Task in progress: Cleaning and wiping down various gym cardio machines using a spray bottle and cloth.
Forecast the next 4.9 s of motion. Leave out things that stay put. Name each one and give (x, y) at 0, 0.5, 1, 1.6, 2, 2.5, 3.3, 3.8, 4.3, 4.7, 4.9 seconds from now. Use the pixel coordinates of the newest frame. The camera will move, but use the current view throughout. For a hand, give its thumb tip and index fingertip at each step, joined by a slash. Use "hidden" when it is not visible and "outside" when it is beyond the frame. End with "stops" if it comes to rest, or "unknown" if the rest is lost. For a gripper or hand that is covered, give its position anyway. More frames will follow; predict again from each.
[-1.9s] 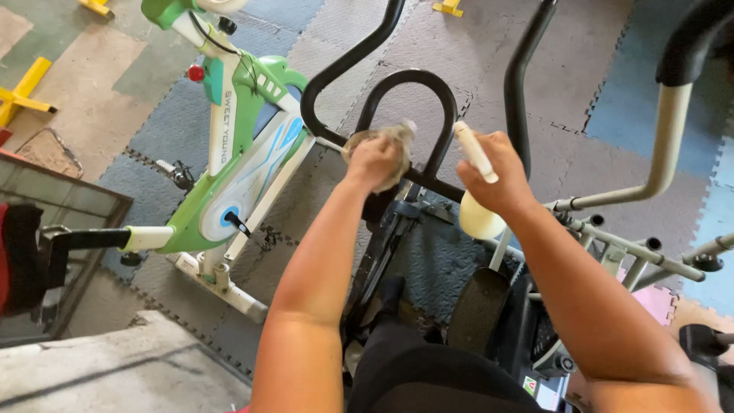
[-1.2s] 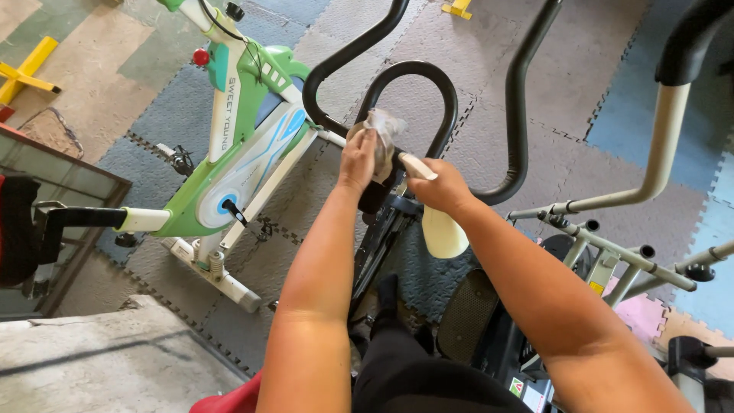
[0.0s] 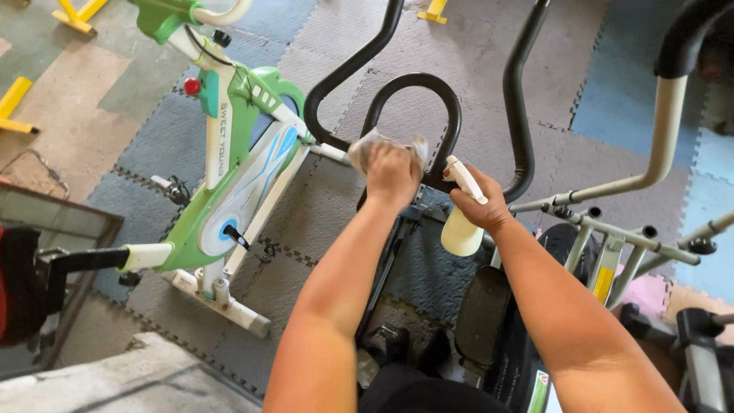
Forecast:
pale yellow spray bottle: (463, 217) (466, 216) (468, 210) (473, 206) (480, 205) (478, 205) (492, 196) (486, 190) stops
stained whitish cleaning cloth: (388, 151) (391, 150) (419, 205) (413, 147) (425, 170) (417, 137) (452, 175) (448, 177) (452, 175) (450, 178) (457, 172)
left hand: (417, 158)/(406, 168) (421, 169)/(414, 164) (411, 211)/(418, 209) (433, 174)/(436, 151) (442, 186)/(434, 170) (442, 165)/(442, 144) (434, 157)/(445, 152) (435, 161)/(442, 155) (439, 160)/(443, 157) (440, 177)/(446, 171) (448, 164)/(448, 162)
right hand: (455, 193)/(448, 174) (460, 191)/(454, 171) (463, 185)/(459, 162) (467, 180)/(464, 156) (474, 179)/(468, 154) (474, 178)/(469, 157) (487, 169)/(491, 153) (486, 166)/(489, 155) (480, 172)/(481, 141) (479, 167)/(472, 148) (480, 165)/(469, 142)

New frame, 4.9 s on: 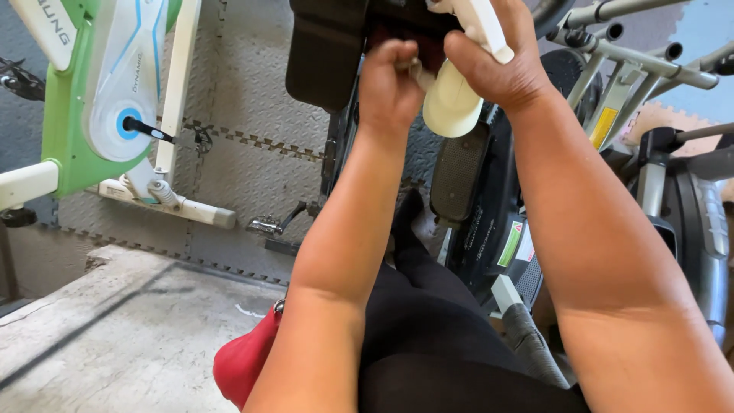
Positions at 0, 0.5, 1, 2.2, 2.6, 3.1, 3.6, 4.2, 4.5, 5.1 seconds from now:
pale yellow spray bottle: (459, 76) (464, 83) (465, 87) (480, 94) (484, 114) (490, 116) (461, 105) (417, 161) (344, 278) (327, 328)
stained whitish cleaning cloth: (415, 62) (409, 70) outside (379, 1) (372, 92) (367, 100) (289, 201) (249, 340) outside (255, 390)
left hand: (402, 50)/(402, 48) (401, 66)/(402, 61) (362, 6)/outside (430, 31)/(415, 4) (397, 145)/(390, 117) (384, 136)/(368, 89) (288, 207)/(283, 203) (242, 356)/(253, 335) outside (287, 366)/(250, 387)
right hand: (455, 44)/(439, 5) (461, 45)/(444, 8) (459, 54)/(446, 12) (472, 60)/(460, 18) (481, 80)/(475, 37) (488, 77)/(483, 28) (466, 76)/(452, 51) (396, 134)/(375, 108) (318, 283)/(291, 273) (309, 352)/(283, 355)

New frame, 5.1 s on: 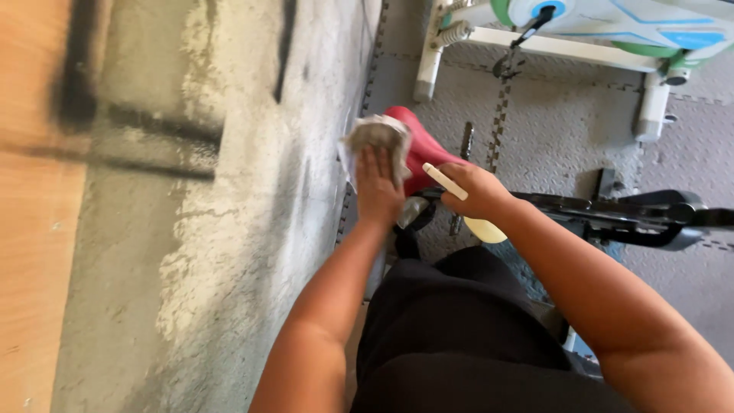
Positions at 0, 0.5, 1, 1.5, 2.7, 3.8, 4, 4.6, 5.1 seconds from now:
pale yellow spray bottle: (473, 211) (481, 199) (484, 186) (488, 180) (480, 176) (489, 174) (497, 170) (493, 173) (496, 181)
stained whitish cleaning cloth: (375, 149) (382, 162) (349, 186) (350, 170) (358, 127) (410, 166) (364, 128) (420, 145) (388, 107)
left hand: (398, 176)/(380, 144) (406, 193)/(384, 163) (366, 189)/(336, 184) (384, 163)/(346, 163) (404, 140)/(387, 112) (432, 184)/(425, 163) (355, 139)/(346, 127) (450, 169)/(440, 171) (403, 114)/(397, 102)
right hand: (444, 196)/(433, 172) (446, 186)/(436, 168) (444, 176)/(440, 163) (452, 173)/(442, 155) (451, 172)/(434, 155) (464, 164)/(446, 144) (472, 158)/(451, 144) (470, 158)/(454, 137) (468, 168)/(455, 145)

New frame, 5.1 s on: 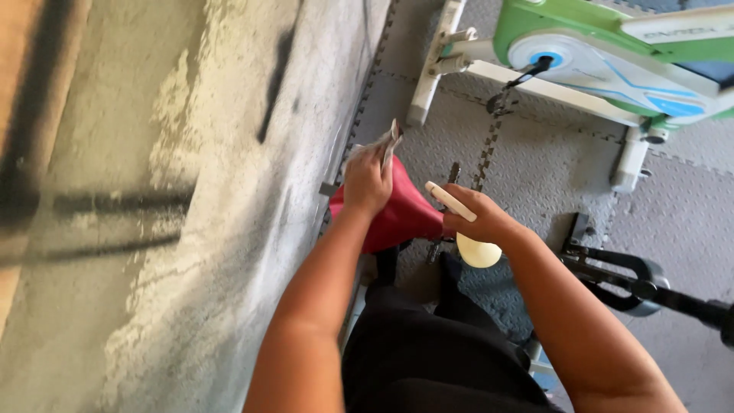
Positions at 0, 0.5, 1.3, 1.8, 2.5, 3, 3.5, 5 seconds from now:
pale yellow spray bottle: (471, 235) (495, 247) (529, 293) (586, 309) (580, 249) (582, 244) (600, 247) (592, 254)
stained whitish cleaning cloth: (376, 149) (429, 208) (497, 218) (592, 195) (624, 196) (624, 205) (653, 201) (662, 199)
left hand: (390, 159)/(386, 144) (451, 229)/(447, 225) (484, 216)/(481, 213) (602, 190)/(596, 198) (624, 193)/(621, 201) (630, 201)/(626, 210) (662, 192)/(661, 203) (650, 230)/(676, 223)
right hand: (446, 220)/(437, 195) (480, 224)/(483, 195) (522, 267)/(533, 240) (600, 286)/(624, 274) (604, 224)/(617, 222) (611, 223)/(623, 222) (627, 229)/(640, 230) (615, 247)/(632, 243)

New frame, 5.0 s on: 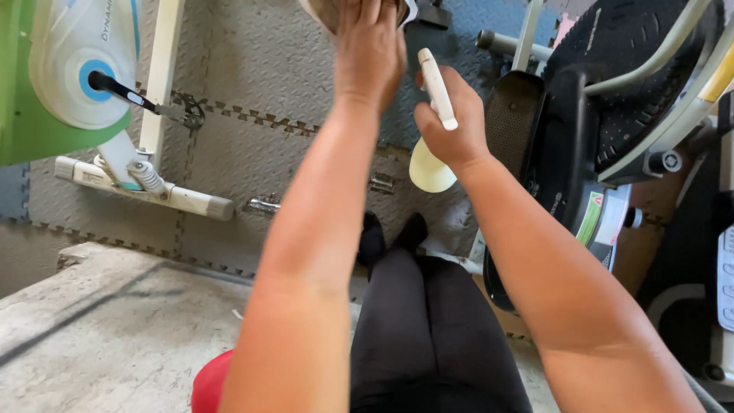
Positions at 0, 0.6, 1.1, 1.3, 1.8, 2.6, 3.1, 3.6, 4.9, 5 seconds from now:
pale yellow spray bottle: (434, 142) (433, 158) (438, 178) (439, 180) (448, 175) (458, 165) (453, 145) (361, 138) (301, 67) (299, 69)
stained whitish cleaning cloth: (356, 11) outside outside (345, 6) (384, 113) (442, 102) (447, 59) (385, 83) outside outside
left hand: (403, 34)/outside (384, 33)/outside (389, 36)/outside (379, 47)/outside (377, 106)/(380, 79) (415, 123)/(422, 92) (467, 163)/(449, 59) (378, 121)/(364, 75) (308, 20)/outside (308, 30)/(299, 7)
right hand: (426, 106)/(423, 82) (425, 125)/(421, 98) (428, 145)/(426, 120) (432, 146)/(428, 119) (443, 145)/(442, 116) (452, 133)/(455, 101) (448, 114)/(460, 76) (398, 144)/(401, 77) outside outside

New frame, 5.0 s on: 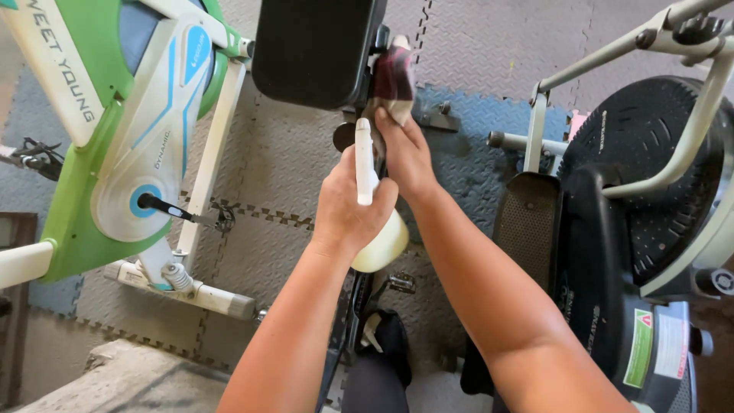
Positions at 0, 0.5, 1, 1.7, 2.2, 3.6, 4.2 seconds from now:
pale yellow spray bottle: (374, 216) (375, 208) (370, 202) (371, 199) (375, 198) (387, 207) (411, 212)
stained whitish cleaning cloth: (393, 80) (399, 85) (399, 96) (400, 95) (393, 99) (402, 104) (409, 92)
left hand: (383, 180)/(370, 156) (388, 187)/(383, 148) (379, 181)/(372, 142) (380, 176)/(363, 130) (383, 180)/(371, 135) (390, 187)/(378, 147) (423, 198)/(403, 159)
right hand: (383, 109)/(374, 105) (391, 117)/(377, 121) (401, 122)/(375, 104) (383, 130)/(377, 95) (387, 128)/(382, 105) (393, 128)/(389, 111) (404, 114)/(408, 91)

